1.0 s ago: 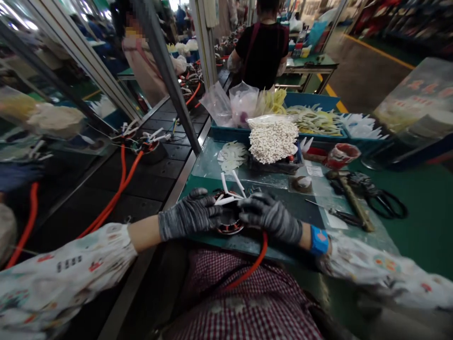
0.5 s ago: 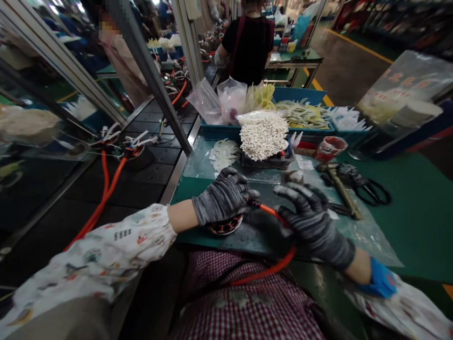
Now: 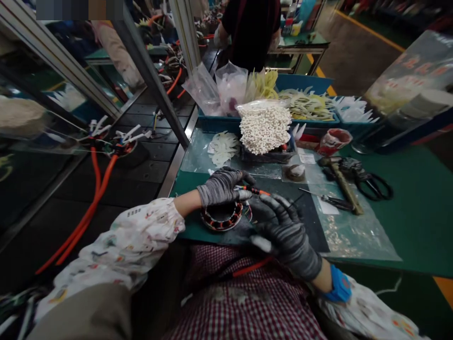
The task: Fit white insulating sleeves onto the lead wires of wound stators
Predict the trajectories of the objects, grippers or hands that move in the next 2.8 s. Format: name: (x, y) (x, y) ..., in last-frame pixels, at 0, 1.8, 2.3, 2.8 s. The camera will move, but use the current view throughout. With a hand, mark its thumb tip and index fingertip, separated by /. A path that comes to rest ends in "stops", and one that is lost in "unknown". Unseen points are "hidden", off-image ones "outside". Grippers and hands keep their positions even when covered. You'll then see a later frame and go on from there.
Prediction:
left hand: (249, 193)/(252, 183) (221, 147)/(220, 143) (212, 144)/(210, 145) (235, 237)/(237, 216)

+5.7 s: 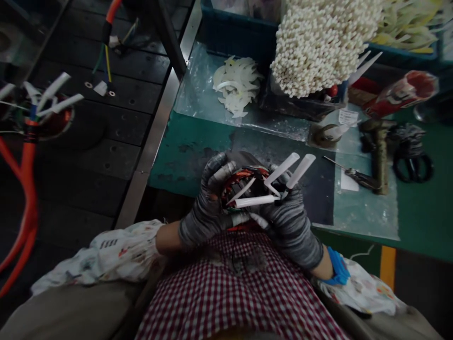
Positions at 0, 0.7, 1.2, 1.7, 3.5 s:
wound stator with orange cable: (247, 191) (265, 187) (235, 168) (218, 157) (216, 161)
left hand: (251, 220)/(235, 167) (259, 206)/(268, 159) (235, 186)/(235, 139) (217, 176)/(224, 175) (230, 179)/(232, 173)
right hand: (251, 205)/(247, 183) (269, 202)/(260, 194) (247, 183)/(242, 172) (231, 161)/(226, 161) (219, 164)/(225, 166)

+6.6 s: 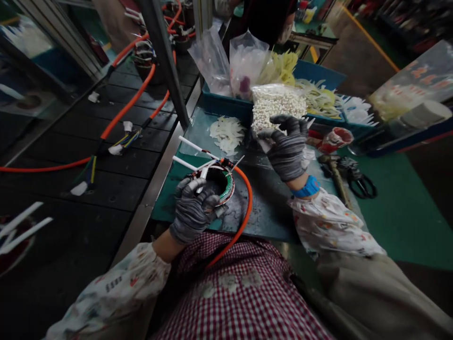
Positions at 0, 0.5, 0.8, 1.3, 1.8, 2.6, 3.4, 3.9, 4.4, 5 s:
small white glue bottle: (299, 165) (299, 165) (299, 165) (299, 165) (299, 165) (299, 165) hidden hidden (301, 166) (242, 216)
thin white cable tie: hidden (239, 195) (233, 195) (225, 194) (223, 207) (224, 196) (225, 196) (217, 200) (213, 198) (211, 198)
left hand: (224, 201)/(216, 201) (220, 203)/(219, 198) (226, 203)/(219, 200) (221, 204)/(222, 196) (222, 205)/(225, 189) (222, 206)/(223, 198) (225, 204)/(223, 201) (212, 209)/(204, 202) (212, 170)/(212, 161) (216, 170)/(213, 160)
right hand: (259, 137)/(262, 137) (262, 181)/(273, 184) unknown

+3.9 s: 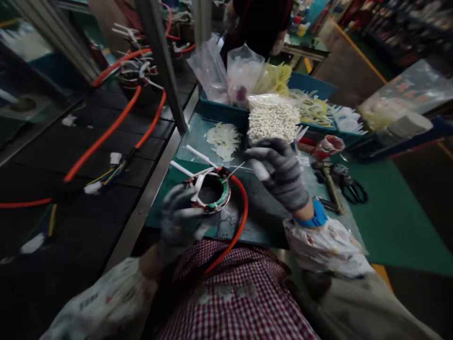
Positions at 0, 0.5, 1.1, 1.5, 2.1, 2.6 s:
wound stator with orange cable: (212, 191) (211, 188) (211, 186) (219, 215) (221, 213) (239, 207)
small white glue bottle: hidden (294, 171) (238, 221) (233, 238) (235, 233) (253, 227)
thin white cable tie: (213, 207) (209, 205) (207, 204) (227, 252) (231, 253) (241, 240)
left hand: (208, 215)/(200, 209) (208, 176)/(208, 168) (212, 177)/(209, 166) (214, 220)/(217, 198) (211, 216)/(218, 195) (232, 200)/(238, 188)
right hand: (252, 160)/(246, 154) (290, 169)/(292, 168) (239, 226)/(239, 220) (229, 244)/(223, 226) (224, 237)/(221, 228) (244, 228)/(239, 217)

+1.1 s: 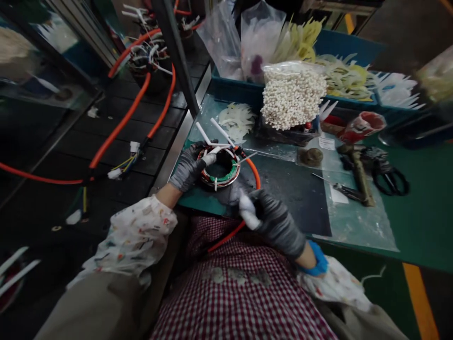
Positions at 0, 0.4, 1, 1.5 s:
wound stator with orange cable: (220, 167) (225, 194) (228, 192) (246, 188)
small white glue bottle: (246, 203) (240, 218) (242, 214) (261, 210)
thin white cable tie: (216, 184) (231, 228) (235, 229) (246, 218)
left hand: (220, 157)/(219, 148) (220, 198)/(224, 178) (217, 193)/(226, 175) (240, 181)/(246, 169)
right hand: (245, 206)/(246, 201) (235, 223)/(231, 207) (231, 216)/(228, 207) (251, 209)/(247, 199)

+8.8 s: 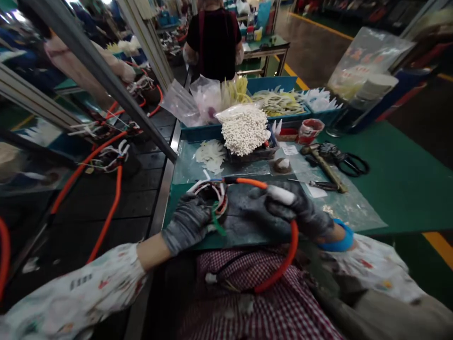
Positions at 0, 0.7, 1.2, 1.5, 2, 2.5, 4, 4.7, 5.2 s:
wound stator with orange cable: (210, 202) (226, 211) (228, 209) (232, 211) (233, 211) (217, 209) (222, 212) (232, 224) (238, 226)
left hand: (216, 222)/(216, 211) (209, 206)/(226, 213) (228, 225)/(234, 210) (250, 209)/(260, 205) (261, 224)/(259, 204) (197, 162)/(200, 168) (218, 248)/(227, 240) (230, 247)/(226, 210) unknown
right hand: (265, 186)/(255, 200) (228, 204)/(224, 199) (234, 209)/(226, 197) (270, 207)/(260, 185) (268, 221)/(261, 215) (247, 204)/(238, 201) (219, 220)/(211, 215) (230, 245)/(223, 242) (245, 223)/(239, 205)

